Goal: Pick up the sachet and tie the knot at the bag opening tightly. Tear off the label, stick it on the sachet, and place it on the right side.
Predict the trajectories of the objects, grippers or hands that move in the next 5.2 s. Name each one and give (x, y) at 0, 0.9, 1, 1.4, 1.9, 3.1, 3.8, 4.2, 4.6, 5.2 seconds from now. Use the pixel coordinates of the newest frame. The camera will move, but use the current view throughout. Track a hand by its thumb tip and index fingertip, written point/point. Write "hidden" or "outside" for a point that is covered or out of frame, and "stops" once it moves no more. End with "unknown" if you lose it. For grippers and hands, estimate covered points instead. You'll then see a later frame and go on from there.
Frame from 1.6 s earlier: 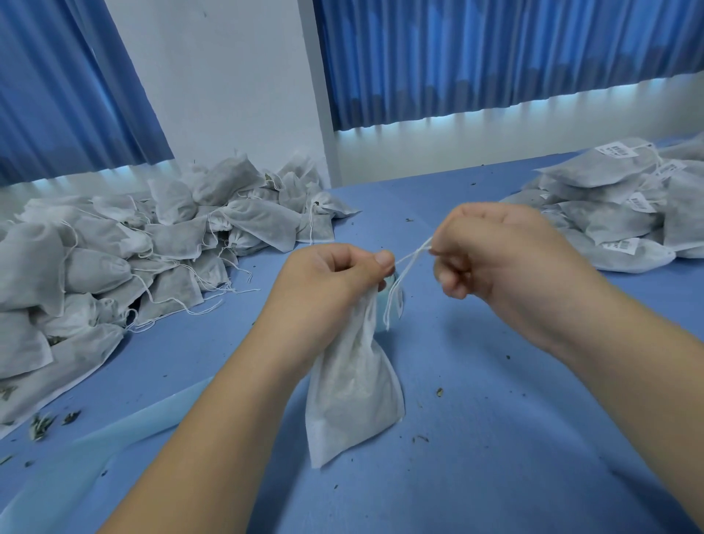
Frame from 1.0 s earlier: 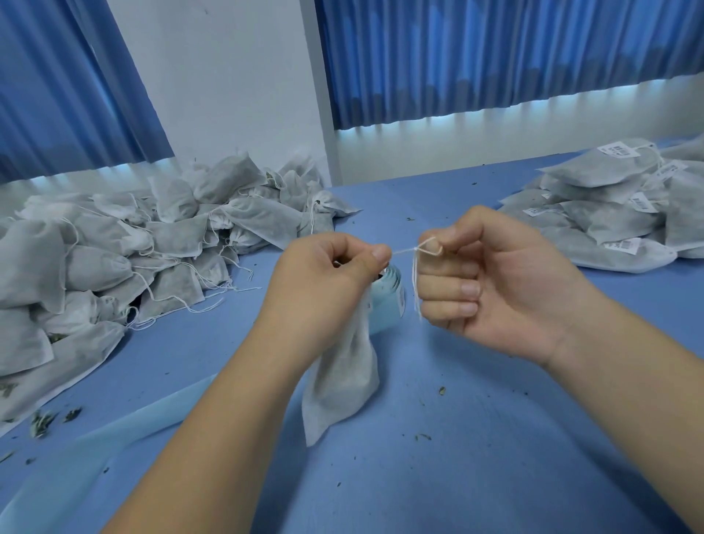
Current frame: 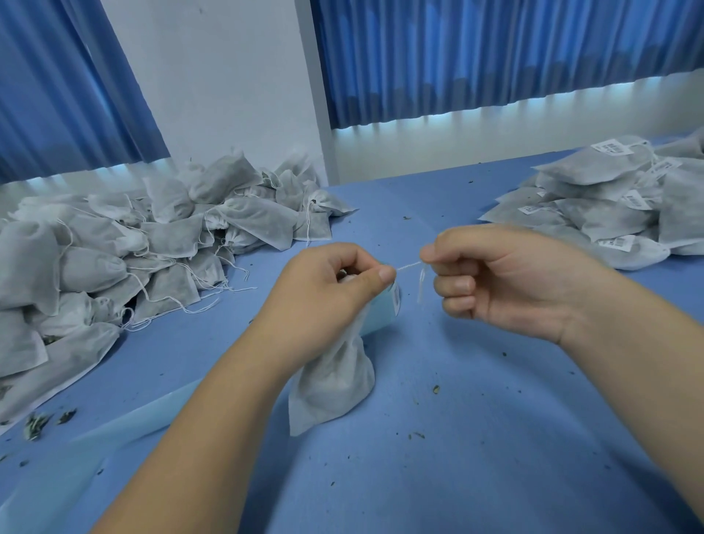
white drawstring sachet: (334, 369) (375, 333) (377, 334) (376, 337) (371, 327) (328, 363) (296, 362) (293, 365) stops
light blue label roll: (383, 303) (383, 303) (383, 303) (383, 303) (383, 303) (383, 303) (373, 290) stops
left hand: (392, 268)/(383, 287) (406, 308)/(400, 300) (410, 297)/(389, 307) (394, 252)/(374, 298) (388, 248)/(401, 274) (351, 316)/(331, 326) (321, 314)/(294, 325) (323, 311)/(295, 324) (325, 313)/(298, 325) (320, 321)/(295, 332)
right hand: (425, 266)/(472, 258) (464, 190)/(494, 207) (449, 189)/(476, 214) (388, 260)/(395, 267) (387, 283)/(366, 280) (386, 315)/(362, 263) (377, 308)/(363, 283) (363, 314)/(364, 309) (366, 309)/(370, 317) (393, 316)/(383, 305)

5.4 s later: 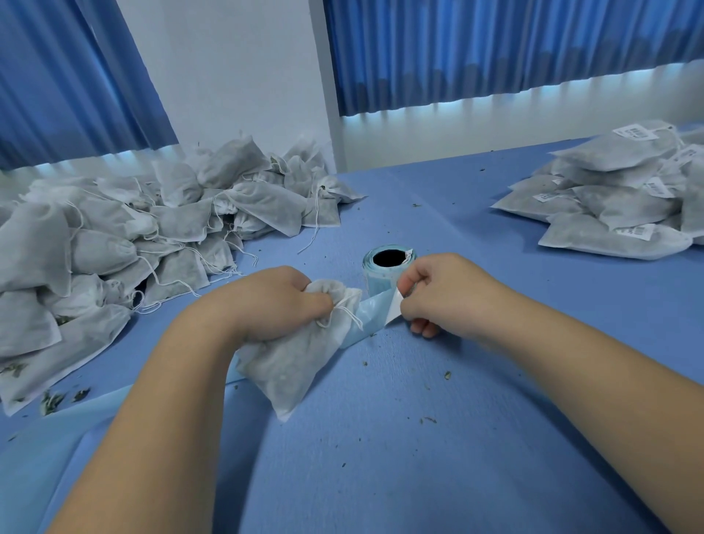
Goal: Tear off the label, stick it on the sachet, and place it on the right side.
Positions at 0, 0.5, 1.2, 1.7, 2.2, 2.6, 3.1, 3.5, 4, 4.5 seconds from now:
white drawstring sachet: (299, 351) (300, 338) (383, 321) (374, 322) (362, 308) (366, 297) (386, 300) (411, 300) (392, 301) (546, 241)
white barcode label: (394, 306) (405, 289) (414, 177) (397, 205) (383, 245) (377, 243) (399, 242) (396, 244) (391, 245) (531, 194)
left hand: (328, 306)/(301, 318) (330, 293)/(310, 306) (412, 281)/(412, 283) (392, 291)/(414, 275) (376, 256)/(408, 245) (381, 242)/(396, 249) (387, 216)/(382, 254) (417, 254)/(401, 248) (380, 222)/(397, 248) (520, 196)/(532, 204)
right hand: (409, 309)/(399, 301) (420, 304)/(394, 290) (420, 213)/(399, 206) (420, 219)/(403, 217) (412, 246)/(383, 245) (419, 243)/(386, 246) (389, 257)/(379, 258) (402, 220)/(396, 254) (393, 245)/(380, 258) (555, 257)/(539, 252)

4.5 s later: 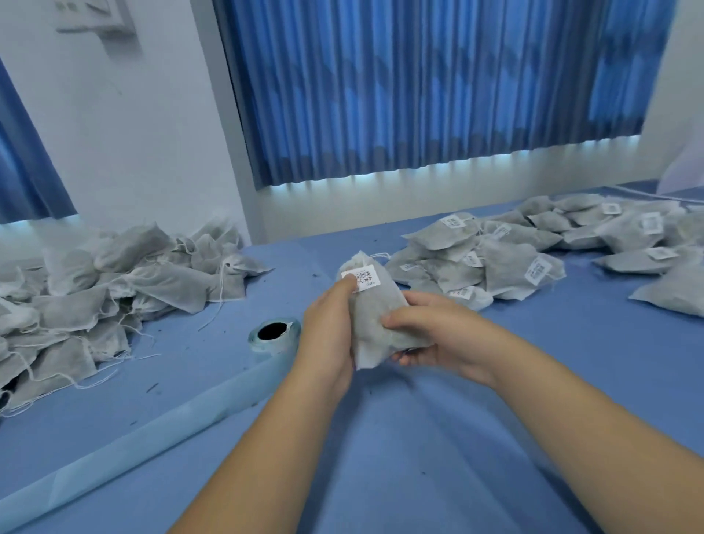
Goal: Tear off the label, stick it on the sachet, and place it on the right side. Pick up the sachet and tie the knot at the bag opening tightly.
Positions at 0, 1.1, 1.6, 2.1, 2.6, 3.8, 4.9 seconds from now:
white drawstring sachet: (173, 285) (173, 285) (173, 285) (175, 275) (194, 256) (222, 331) (186, 430)
left hand: (356, 279)/(369, 283) (231, 294)/(239, 294) (181, 306)/(184, 299) (176, 288)/(182, 286) (169, 249)/(175, 249) (230, 299)/(226, 315) (253, 329)/(260, 361)
right hand: (379, 324)/(371, 320) (304, 287)/(298, 288) (306, 302)/(298, 307) (304, 304)/(296, 310) (295, 294)/(292, 306) (241, 298)/(246, 319) (273, 297)/(291, 301)

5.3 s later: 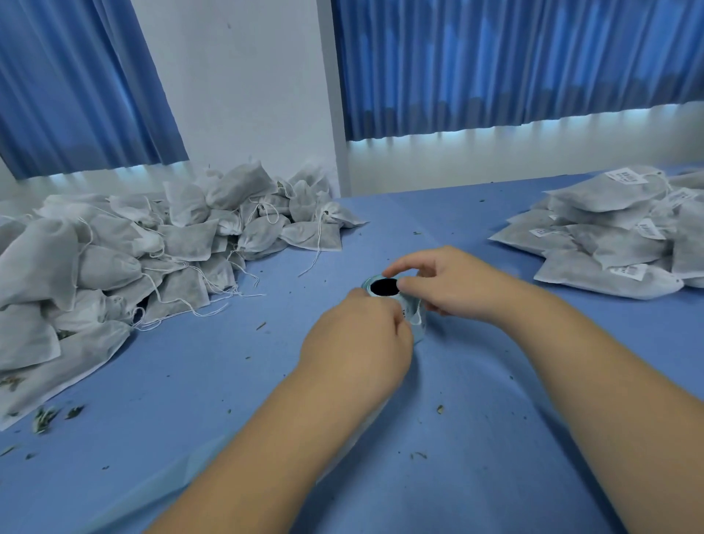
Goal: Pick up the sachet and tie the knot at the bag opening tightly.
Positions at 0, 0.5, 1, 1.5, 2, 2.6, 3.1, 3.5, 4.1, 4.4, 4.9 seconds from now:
white drawstring sachet: (357, 435) (312, 424) (292, 398) (325, 387) (309, 416) (361, 419) (369, 392) (352, 404) (349, 416) (366, 414) (362, 415)
light blue label roll: (392, 297) (401, 303) (400, 308) (428, 323) stops
left hand: (401, 309)/(395, 328) (346, 336)/(335, 347) (344, 304)/(337, 324) (377, 294)/(388, 317) (415, 350)/(408, 367) (425, 290)/(423, 324) (391, 253)/(413, 263) (408, 267)/(424, 296) (417, 279)/(415, 303) (413, 284)/(414, 305) (405, 277)/(406, 299)
right hand: (398, 282)/(381, 282) (396, 273)/(425, 298) (390, 263)/(401, 278) (350, 275)/(389, 323) (407, 362)/(410, 356) (417, 286)/(424, 295) (405, 292)/(412, 308) (416, 273)/(424, 305) (414, 310)/(422, 326) (423, 273)/(422, 284) (425, 269)/(432, 288)

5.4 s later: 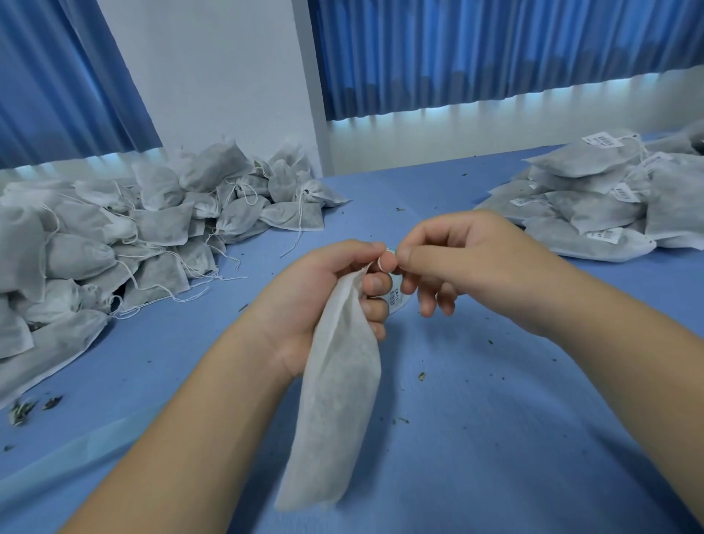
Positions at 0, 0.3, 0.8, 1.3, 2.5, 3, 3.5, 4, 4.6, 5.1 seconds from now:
white drawstring sachet: (334, 388) (344, 387) (341, 394) (341, 388) (350, 397) (344, 395) (350, 389) (358, 384) (360, 383) (350, 386)
left hand: (388, 252)/(386, 272) (396, 260)/(394, 284) (400, 273)/(406, 291) (402, 271)/(393, 287) (391, 258)/(385, 282) (390, 259)/(390, 277) (394, 261)/(390, 292) (390, 253)/(387, 283) (391, 255)/(392, 287) (397, 254)/(401, 281)
right hand: (389, 257)/(391, 276) (394, 270)/(396, 280) (404, 272)/(405, 281) (404, 270)/(407, 279) (394, 264)/(386, 275) (392, 266)/(390, 280) (397, 264)/(394, 275) (390, 260)/(395, 268) (393, 263)/(387, 272) (401, 271)/(403, 281)

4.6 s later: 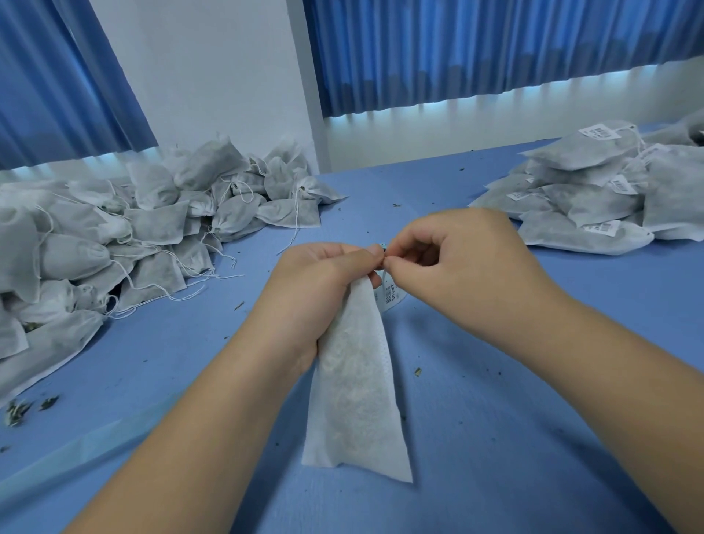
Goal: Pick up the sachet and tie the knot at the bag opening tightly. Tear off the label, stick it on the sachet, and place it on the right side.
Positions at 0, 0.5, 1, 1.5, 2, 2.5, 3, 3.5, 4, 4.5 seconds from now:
white drawstring sachet: (355, 380) (345, 382) (334, 380) (326, 371) (319, 376) (333, 381) (324, 375) (358, 363) (383, 354) (370, 331)
left hand: (385, 250)/(386, 282) (392, 249)/(395, 276) (382, 252)/(383, 280) (369, 243)/(369, 269) (366, 252)/(361, 275) (383, 262)/(376, 290) (367, 248)/(360, 273) (391, 289)/(400, 276) (421, 309)/(396, 317) (380, 273)/(364, 296)
right hand: (387, 259)/(382, 268) (396, 266)/(397, 276) (399, 231)/(413, 238) (416, 235)/(425, 241) (378, 276)/(421, 286) (393, 238)/(438, 244) (408, 255)/(447, 245) (441, 221)/(471, 217) (467, 191)/(485, 190) (452, 206)/(462, 208)

